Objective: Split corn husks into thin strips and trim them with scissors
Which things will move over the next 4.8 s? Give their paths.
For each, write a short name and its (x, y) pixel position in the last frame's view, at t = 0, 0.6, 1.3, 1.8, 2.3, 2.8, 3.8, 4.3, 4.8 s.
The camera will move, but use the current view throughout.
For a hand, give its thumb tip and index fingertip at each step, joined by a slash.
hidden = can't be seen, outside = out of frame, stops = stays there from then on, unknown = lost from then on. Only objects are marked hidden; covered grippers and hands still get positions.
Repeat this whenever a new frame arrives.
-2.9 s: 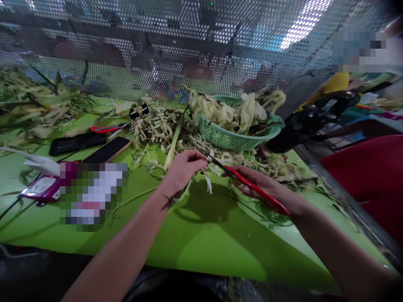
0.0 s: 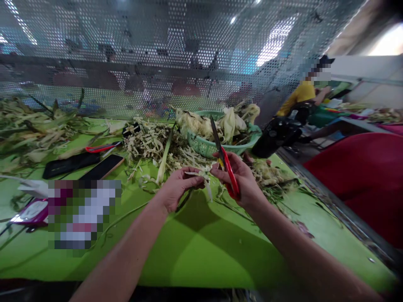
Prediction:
red and yellow handled scissors: (225, 160) (223, 163) (222, 166) (213, 173) (211, 176) (212, 173) (215, 174) (216, 176) (224, 175)
split corn husk piece: (201, 175) (201, 172) (179, 173) (176, 162) (178, 164) (183, 168) (187, 167) (179, 160) (181, 158)
left hand: (203, 179)/(199, 172) (201, 175)/(205, 167) (191, 163)/(189, 162) (178, 155)/(176, 150) (182, 157)/(179, 151) (193, 161)/(189, 154) (196, 164)/(192, 156) (183, 157)/(182, 152) (186, 159)/(184, 152)
right hand: (213, 169)/(215, 156) (210, 173)/(214, 157) (212, 175)/(215, 158) (210, 182)/(214, 162) (209, 184)/(211, 164) (211, 179)/(213, 164) (212, 178)/(212, 166) (219, 177)/(214, 168) (214, 175)/(212, 167)

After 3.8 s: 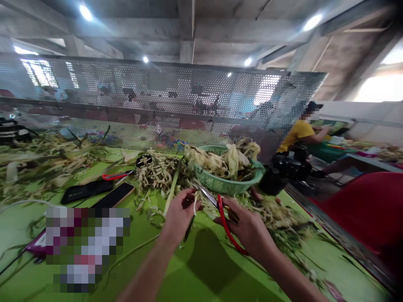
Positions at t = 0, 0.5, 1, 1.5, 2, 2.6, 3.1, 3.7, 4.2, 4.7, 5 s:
red and yellow handled scissors: (222, 211) (223, 213) (230, 214) (216, 226) (216, 226) (216, 226) (216, 226) (216, 226) (214, 222) (235, 226) (228, 226)
split corn husk piece: (195, 202) (187, 195) (189, 194) (189, 201) (199, 198) (204, 203) (201, 203) (188, 198) (181, 199) (186, 201) (187, 203)
left hand: (203, 201)/(199, 191) (191, 193)/(190, 187) (194, 195)/(191, 188) (192, 203)/(193, 200) (201, 200)/(192, 190) (206, 207)/(206, 202) (206, 207)/(205, 202) (198, 200)/(196, 198) (193, 197)/(192, 197) (196, 199)/(193, 200) (197, 203)/(196, 202)
right hand: (218, 216)/(218, 203) (225, 215)/(220, 204) (221, 212)/(218, 203) (215, 204)/(210, 202) (206, 201)/(209, 203) (212, 198)/(213, 199) (210, 198)/(212, 201) (219, 209)/(215, 204) (231, 230)/(217, 210) (230, 230)/(218, 206) (223, 231)/(212, 210)

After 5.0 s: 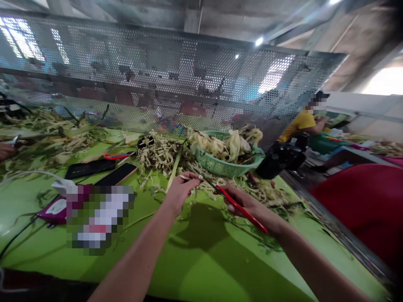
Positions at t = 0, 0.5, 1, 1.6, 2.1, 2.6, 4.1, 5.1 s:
red and yellow handled scissors: (230, 200) (230, 201) (234, 192) (216, 179) (239, 172) (232, 175) (246, 205) (247, 202)
split corn husk piece: (191, 180) (190, 180) (193, 179) (203, 182) (221, 182) (211, 185) (190, 185) (191, 184)
left hand: (201, 181)/(199, 181) (201, 184)/(199, 183) (205, 187)/(200, 181) (210, 202)/(205, 172) (203, 177)/(203, 182) (211, 186)/(203, 185) (198, 184)/(196, 186) (199, 183)/(196, 184)
right hand: (225, 205)/(214, 187) (223, 205)/(213, 194) (224, 197)/(220, 187) (207, 190)/(207, 174) (224, 177)/(229, 167) (220, 180)/(224, 171) (237, 216)/(233, 200) (238, 214)/(237, 205)

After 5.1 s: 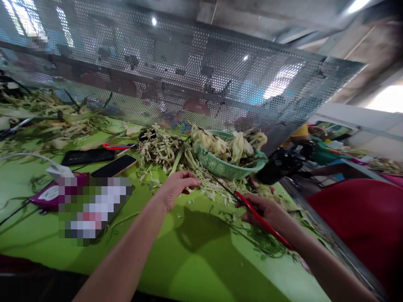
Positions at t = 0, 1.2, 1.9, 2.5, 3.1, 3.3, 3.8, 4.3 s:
red and yellow handled scissors: (249, 206) (239, 178) (220, 198) (220, 198) (221, 199) (221, 198) (214, 199) (213, 197)
split corn husk piece: (192, 182) (177, 167) (178, 153) (178, 154) (177, 154) (177, 154) (178, 153) (202, 176)
left hand: (201, 182)/(197, 183) (189, 166)/(189, 166) (178, 161)/(180, 160) (178, 162)/(180, 161) (179, 164)/(181, 162) (180, 163)/(181, 161) (177, 160)/(180, 160) (199, 171)/(199, 169)
right hand: (238, 217)/(237, 208) (230, 184)/(226, 172) (212, 203)/(211, 192) (212, 203)/(210, 195) (211, 204)/(209, 196) (211, 204)/(209, 197) (221, 201)/(214, 190) (217, 169)/(219, 176)

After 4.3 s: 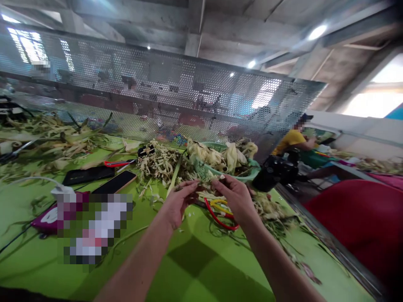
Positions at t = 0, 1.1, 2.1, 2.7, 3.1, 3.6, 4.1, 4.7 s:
split corn husk piece: (200, 188) (205, 215) (198, 210) (198, 204) (202, 198) (201, 195) (198, 192) (200, 187)
left hand: (196, 184)/(196, 181) (213, 201)/(206, 200) (204, 191)/(198, 192) (199, 186)/(191, 187) (199, 187)/(193, 188) (200, 190)/(194, 188) (197, 186)/(189, 186) (201, 188)/(194, 186)
right hand: (212, 180)/(215, 187) (214, 187)/(215, 197) (210, 191)/(210, 194) (200, 202)/(200, 204) (205, 195)/(204, 198) (206, 193)/(205, 195) (206, 194)/(206, 196) (210, 189)/(208, 187)

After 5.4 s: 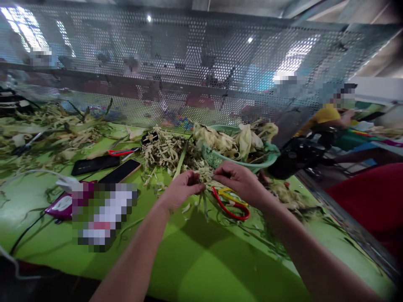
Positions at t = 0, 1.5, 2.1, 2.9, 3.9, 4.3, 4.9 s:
split corn husk piece: (205, 189) (200, 179) (203, 182) (204, 179) (207, 184) (204, 185) (201, 183)
left hand: (209, 186)/(205, 180) (199, 174)/(194, 173) (200, 175)/(195, 175) (203, 182)/(198, 177) (207, 182)/(204, 178) (209, 191)/(208, 187) (201, 178)/(197, 183)
right hand: (214, 176)/(215, 179) (207, 184)/(208, 187) (207, 184)/(206, 184) (212, 180)/(212, 180) (208, 183)/(208, 186) (209, 182)/(209, 189) (207, 184)/(208, 190)

